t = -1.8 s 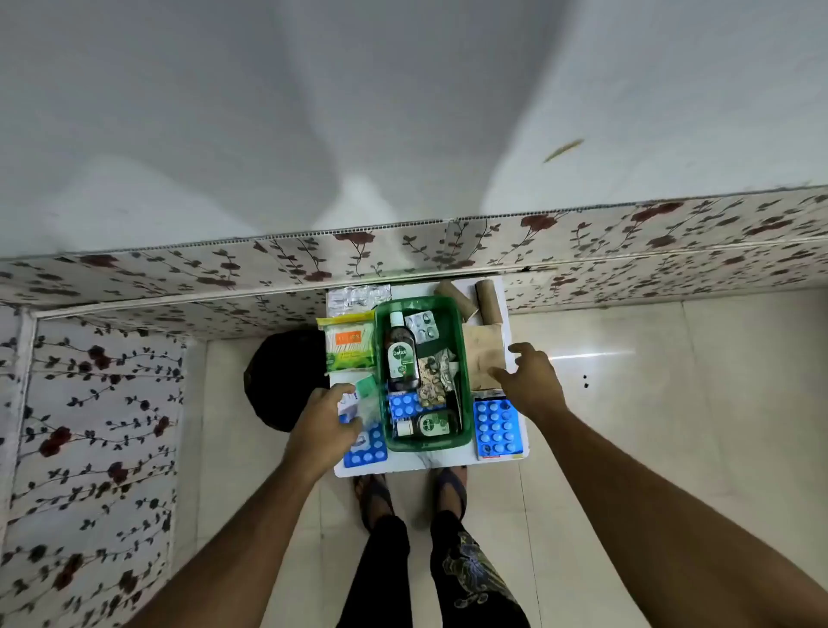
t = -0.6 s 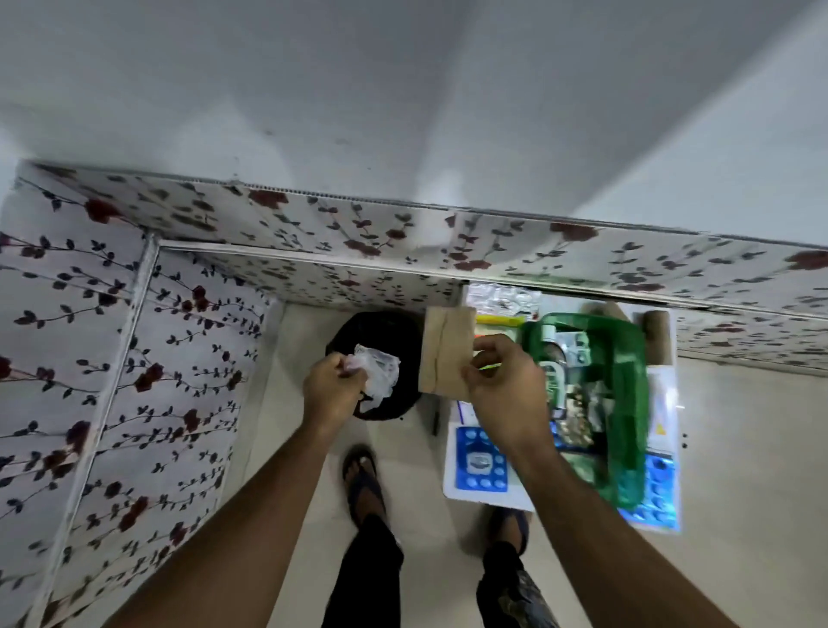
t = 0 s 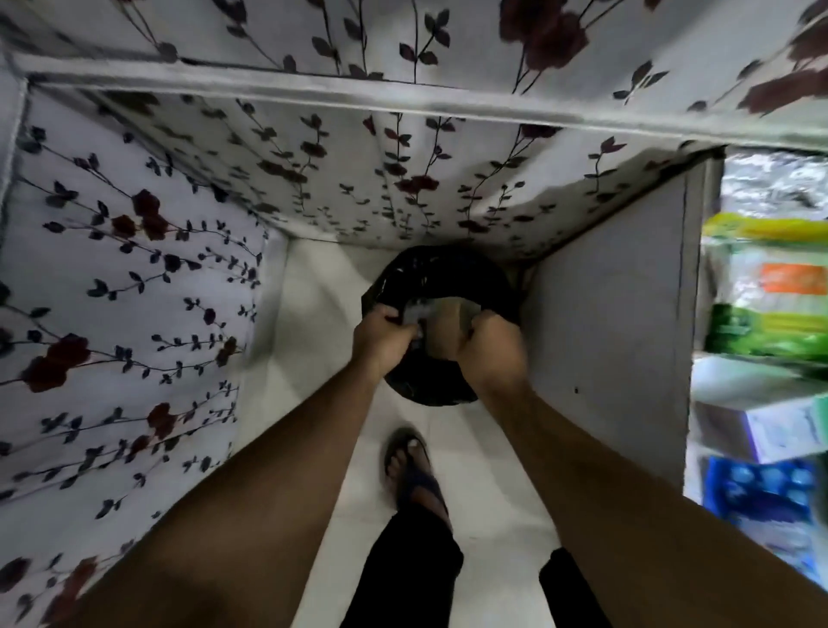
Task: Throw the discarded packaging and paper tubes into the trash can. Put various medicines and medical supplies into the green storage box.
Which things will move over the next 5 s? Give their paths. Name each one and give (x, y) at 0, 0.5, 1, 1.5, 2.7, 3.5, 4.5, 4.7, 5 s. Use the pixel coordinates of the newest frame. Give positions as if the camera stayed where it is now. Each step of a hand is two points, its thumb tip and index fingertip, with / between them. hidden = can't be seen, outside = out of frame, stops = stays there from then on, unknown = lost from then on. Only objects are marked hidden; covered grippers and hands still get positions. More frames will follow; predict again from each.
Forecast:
flat brown cardboard piece: (448, 326) (522, 328) hidden hidden hidden hidden hidden hidden hidden
small green and white medicine carton: (770, 425) (770, 425) (790, 409) outside outside stops
small blue-lidded jar: (780, 540) (780, 540) (780, 540) (780, 540) (780, 540) (763, 525) outside outside outside
left hand: (423, 325)/(406, 320) (469, 359)/(478, 355) outside/(816, 384) outside outside outside outside outside outside
right hand: (464, 323)/(466, 348) (668, 314)/(655, 280) outside outside outside outside outside outside outside

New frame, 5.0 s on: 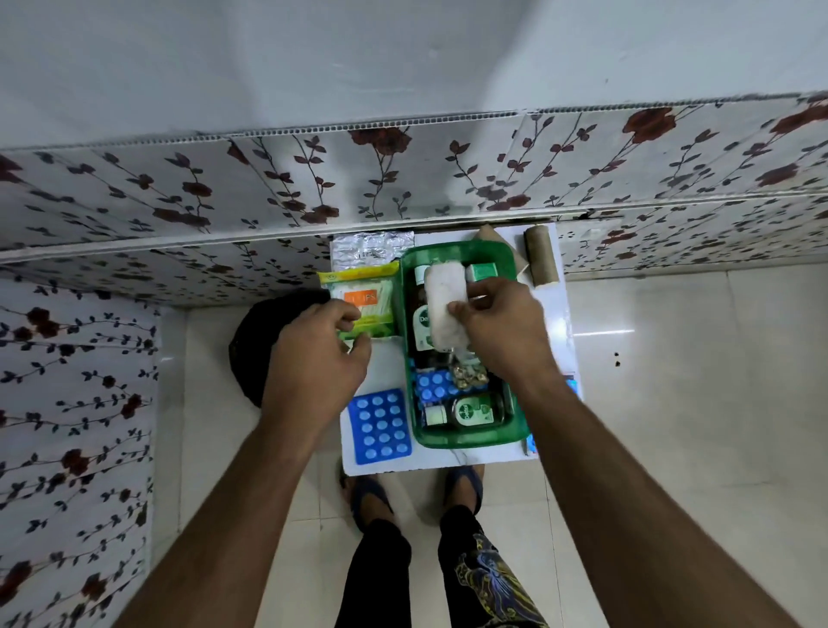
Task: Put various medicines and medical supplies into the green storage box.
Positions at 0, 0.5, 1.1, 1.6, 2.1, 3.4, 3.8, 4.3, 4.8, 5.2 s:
white gauze roll: (446, 304) (422, 301) stops
blue pill blister pack: (380, 426) (380, 426) (382, 428) (372, 389) (490, 396) (438, 397) hidden hidden hidden hidden
blue pill blister pack with opened pockets: (571, 387) (571, 387) (550, 413) (578, 411) (620, 365) (480, 393) stops
yellow-green cotton swab packet: (362, 300) (362, 300) (362, 300) (362, 300) (362, 300) (360, 303) (365, 306) (330, 322) (478, 392) (470, 394)
brown bandage roll: (541, 255) (541, 255) (541, 255) (541, 255) (541, 255) (533, 254) (532, 249) (557, 264) (574, 310) (518, 310)
left hand: (364, 335)/(358, 315) (354, 379)/(347, 364) (373, 428)/(362, 398) (343, 372)/(345, 351) (463, 374)/(477, 350) (377, 304)/(336, 283) (375, 308)/(328, 292) (327, 318)/(317, 287) (449, 391)/(457, 363) (452, 366)/(452, 342)
right hand: (453, 300)/(463, 288) (457, 291)/(465, 284) (547, 404)/(575, 380) (577, 398)/(587, 385) (639, 350)/(648, 333) (539, 252)/(546, 244) (532, 232)/(543, 253) (568, 237)/(560, 283) (579, 292)/(575, 291) (520, 290)/(513, 302)

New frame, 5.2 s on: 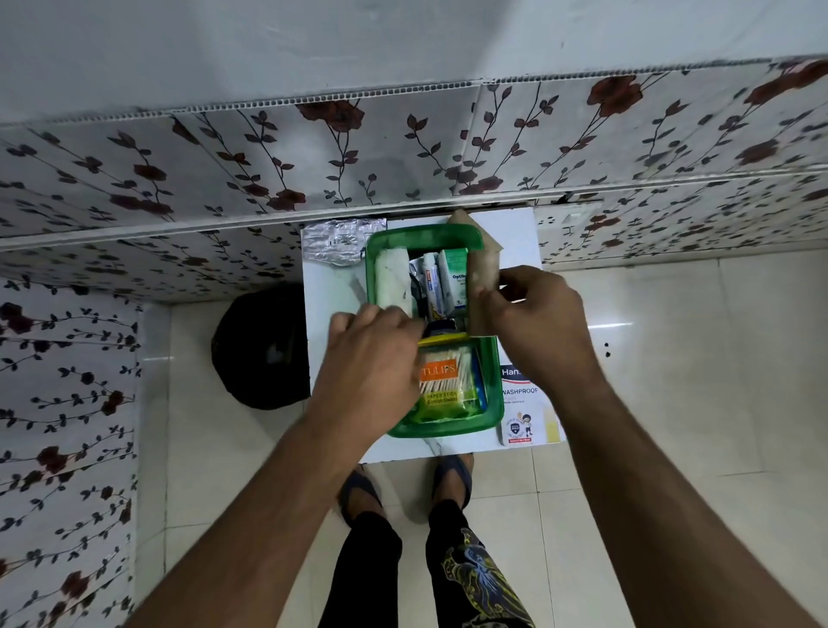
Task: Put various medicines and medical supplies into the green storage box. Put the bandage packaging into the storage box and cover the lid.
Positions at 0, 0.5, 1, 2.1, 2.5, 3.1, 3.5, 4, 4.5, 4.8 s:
brown bandage roll: (483, 291) (421, 269) (431, 271) (431, 271) (431, 271) (431, 271) (431, 271) (431, 271) (431, 271) hidden
brown bandage roll: (476, 229) (476, 229) (471, 225) (523, 240) (496, 263) (462, 264) (466, 270) stops
silver foil pill strip: (342, 241) (342, 241) (357, 232) (386, 273) (403, 286) (412, 291) (414, 290) (416, 288) (416, 288) hidden
Hansaplast bandage packet: (528, 408) (528, 408) (528, 408) (528, 408) (528, 408) (528, 408) (528, 408) (540, 399) (559, 329) (409, 279)
left hand: (420, 352)/(421, 328) (338, 285)/(347, 273) (346, 250)/(335, 227) (375, 278)/(361, 271) (397, 290)/(374, 255) (416, 317)/(397, 246) (463, 295)/(461, 272) (536, 314)/(546, 308) (529, 317)/(547, 258) (391, 274)/(393, 224)
right hand: (485, 271)/(482, 284) (423, 269)/(432, 286) (475, 221)/(491, 215) (532, 229)/(527, 237) (498, 251)/(502, 252) (455, 269)/(497, 258) (558, 337)/(571, 337) (556, 394)/(568, 388) (579, 329)/(589, 327) (567, 335)/(571, 330)

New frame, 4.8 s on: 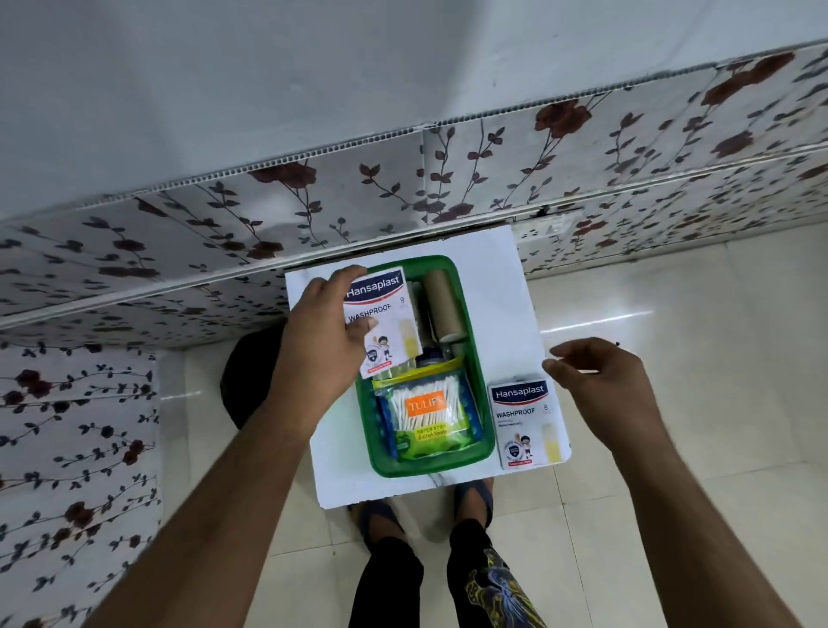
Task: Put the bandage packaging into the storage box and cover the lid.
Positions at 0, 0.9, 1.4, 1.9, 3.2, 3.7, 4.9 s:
Hansaplast bandage packet: (527, 423) (551, 381) (405, 410) (412, 408) hidden hidden hidden
green lid with yellow label: hidden hidden hidden hidden (347, 354) (363, 376) (416, 364)
left hand: (366, 316)/(363, 268) (367, 343)/(352, 299) (323, 377)/(313, 350) (353, 381)/(362, 372) (415, 354)/(386, 319) (374, 342)/(352, 317) (355, 265)/(370, 274)
right hand: (551, 358)/(555, 351) (578, 361)/(571, 354) (420, 401)/(423, 377) (465, 376)/(488, 351) (473, 376)/(467, 375) (501, 378)/(487, 372) (459, 261)/(438, 274)

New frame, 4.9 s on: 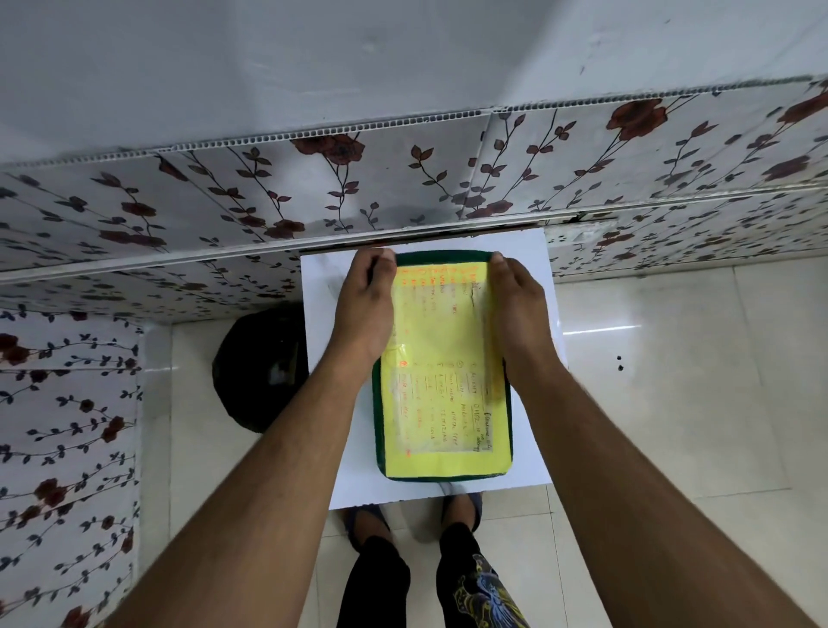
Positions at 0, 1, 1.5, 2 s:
left hand: (388, 254)/(403, 265) (364, 262)/(375, 264) (407, 468)/(397, 417) (410, 466)/(400, 418)
right hand: (499, 261)/(472, 272) (498, 271)/(478, 273) (478, 461)/(487, 385) (476, 462)/(490, 382)

